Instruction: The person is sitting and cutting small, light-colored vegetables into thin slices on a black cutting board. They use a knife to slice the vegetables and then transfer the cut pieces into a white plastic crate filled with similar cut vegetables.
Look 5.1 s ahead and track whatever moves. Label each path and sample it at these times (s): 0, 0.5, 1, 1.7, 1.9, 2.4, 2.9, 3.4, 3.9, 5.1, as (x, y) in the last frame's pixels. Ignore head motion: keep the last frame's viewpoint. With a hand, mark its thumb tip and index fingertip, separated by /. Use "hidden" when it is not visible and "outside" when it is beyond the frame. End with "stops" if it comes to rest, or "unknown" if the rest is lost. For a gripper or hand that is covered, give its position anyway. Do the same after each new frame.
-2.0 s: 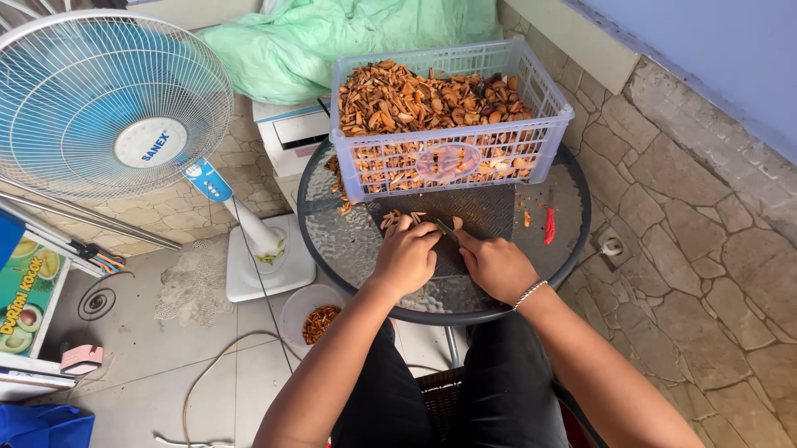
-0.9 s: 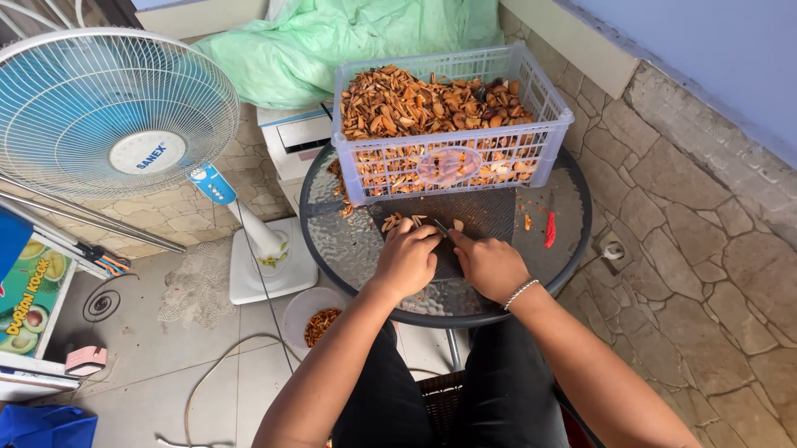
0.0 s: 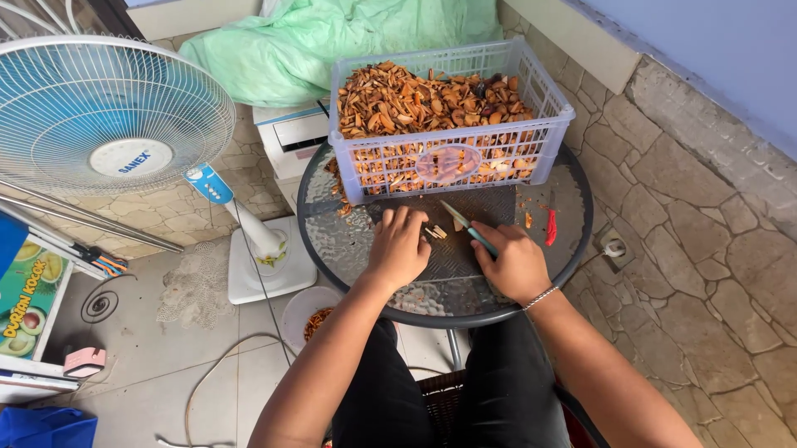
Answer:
knife with teal handle: (470, 229) (481, 224) (477, 229) (459, 246) (457, 245) (451, 244) stops
flat pale vegetable piece: (457, 225) (460, 225) (444, 230) (421, 238) (422, 237) hidden hidden hidden hidden hidden
left hand: (421, 243)/(425, 223) (455, 235)/(461, 217) (442, 238)/(443, 233) (425, 240)/(425, 237) stops
right hand: (479, 242)/(472, 225) (483, 236)/(480, 218) (479, 238)/(475, 223) (468, 258)/(457, 238) (464, 258)/(457, 240) (460, 256)/(453, 241) (455, 250)/(452, 233) stops

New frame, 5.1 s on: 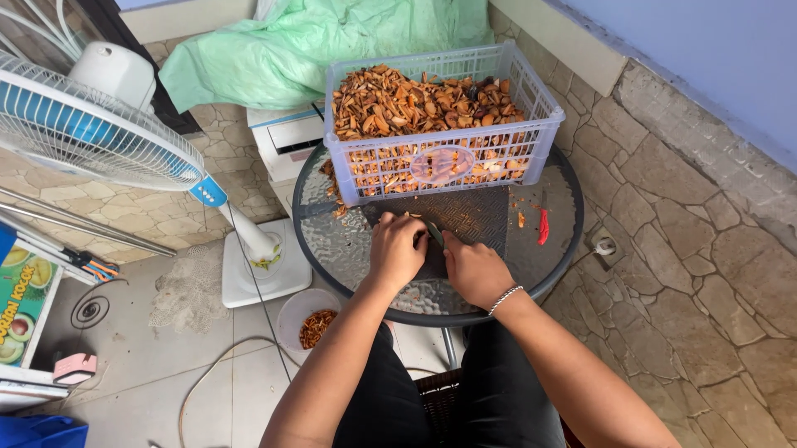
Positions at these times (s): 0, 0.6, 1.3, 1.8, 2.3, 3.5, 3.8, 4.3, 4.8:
knife with teal handle: (442, 243) (453, 242) (472, 229) (472, 230) (471, 229) (472, 230) (473, 225) stops
small heap of thin vegetable slivers: hidden (418, 227) (416, 214) (406, 215) (398, 218) (407, 207) (399, 206) stops
left hand: (423, 236)/(423, 234) (411, 240)/(414, 211) (416, 216)/(400, 203) (410, 226)/(389, 206) (387, 236)/(377, 214) (434, 240)/(438, 227) (411, 229)/(409, 208) (403, 229)/(410, 213) (399, 234)/(403, 209)
right hand: (447, 249)/(443, 237) (460, 259)/(453, 240) (475, 244)/(470, 222) (474, 243)/(469, 221) (475, 242)/(469, 220) (476, 243)/(469, 221) (476, 242)/(474, 218) (476, 241)/(483, 221) (481, 243)/(482, 226)

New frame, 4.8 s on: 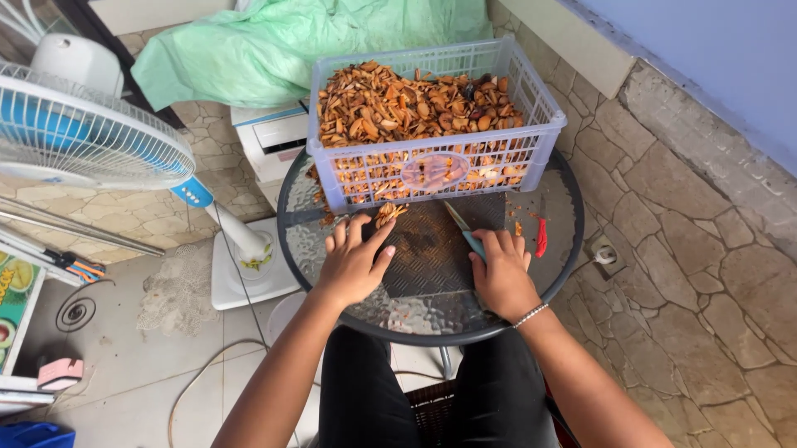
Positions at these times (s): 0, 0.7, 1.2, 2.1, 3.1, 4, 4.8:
dark brown round vegetable: hidden hidden hidden hidden hidden (430, 226) (444, 347)
left hand: (388, 248)/(393, 222) (385, 251)/(387, 224) (422, 113)/(433, 110) (452, 102)/(478, 93) (454, 108)/(471, 90) (415, 225)/(429, 216) (462, 418)/(452, 409)

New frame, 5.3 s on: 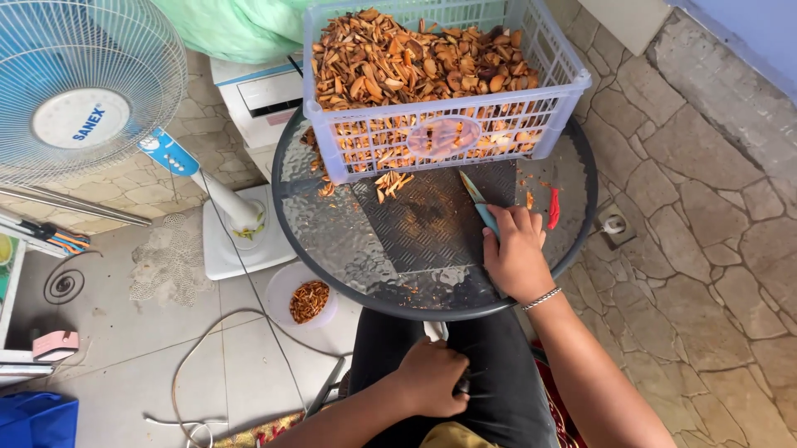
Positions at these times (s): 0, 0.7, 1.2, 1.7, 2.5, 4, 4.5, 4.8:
knife with teal handle: (481, 205) (475, 212) (502, 204) (475, 222) (468, 222) (458, 223) (472, 218) (470, 224)
dark brown round vegetable: (462, 382) (415, 205) (428, 207) (434, 209) (425, 210) (428, 210) (435, 207) (434, 213)
left hand: (465, 399)/(454, 376) (423, 217)/(413, 188) (438, 219)/(425, 190) (439, 220)/(435, 189) (432, 214)/(432, 198) (438, 209)/(438, 195) (443, 212)/(437, 194) (437, 219)/(446, 196)
right hand: (488, 232)/(490, 209) (490, 236)/(483, 213) (514, 229)/(509, 207) (489, 243)/(479, 213) (476, 248)/(470, 212) (465, 254)/(461, 218) (477, 247)/(473, 211) (478, 250)/(473, 215)

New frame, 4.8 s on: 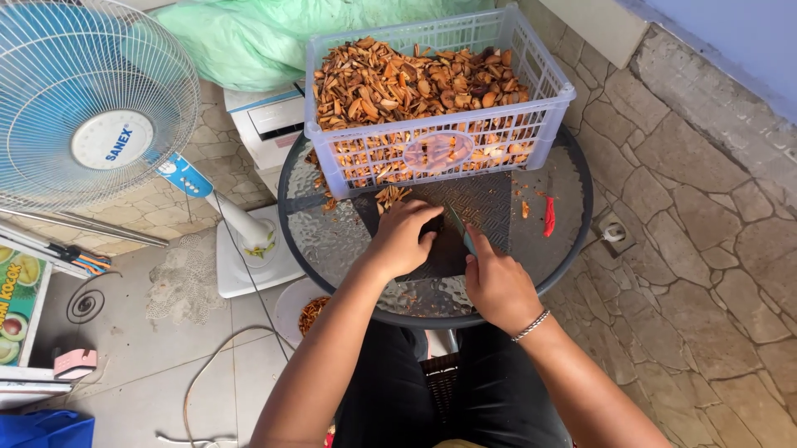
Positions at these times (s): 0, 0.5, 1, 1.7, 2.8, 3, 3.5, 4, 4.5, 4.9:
knife with teal handle: (464, 235) (456, 235) (452, 238) (464, 225) (457, 225) (457, 225) (454, 225) (450, 231) (447, 231) (444, 222)
right hand: (473, 260)/(468, 226) (468, 263)/(461, 229) (463, 266)/(457, 235) (471, 254)/(466, 222) (470, 244)/(461, 218) (470, 248)/(460, 222) (463, 247)/(460, 219) (459, 256)/(456, 222) (459, 251)/(455, 220) (452, 241)/(451, 212)

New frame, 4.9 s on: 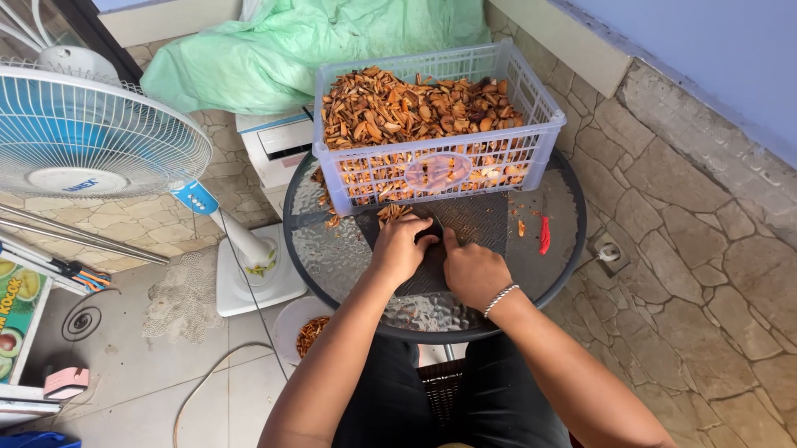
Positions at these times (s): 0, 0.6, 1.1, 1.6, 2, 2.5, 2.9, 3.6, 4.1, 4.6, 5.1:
knife with teal handle: (445, 239) (452, 250) (453, 247) (453, 247) (450, 244) (442, 237) (438, 229) (442, 238) (461, 242) (456, 243) (451, 246)
right hand: (453, 258)/(452, 229) (464, 275)/(458, 250) (462, 269)/(460, 244) (460, 269)/(458, 242) (459, 268)/(456, 242) (452, 257)/(450, 234) (447, 246)/(443, 224) (457, 264)/(447, 238) (469, 261)/(468, 234) (464, 263)/(464, 237) (461, 265)/(460, 242)

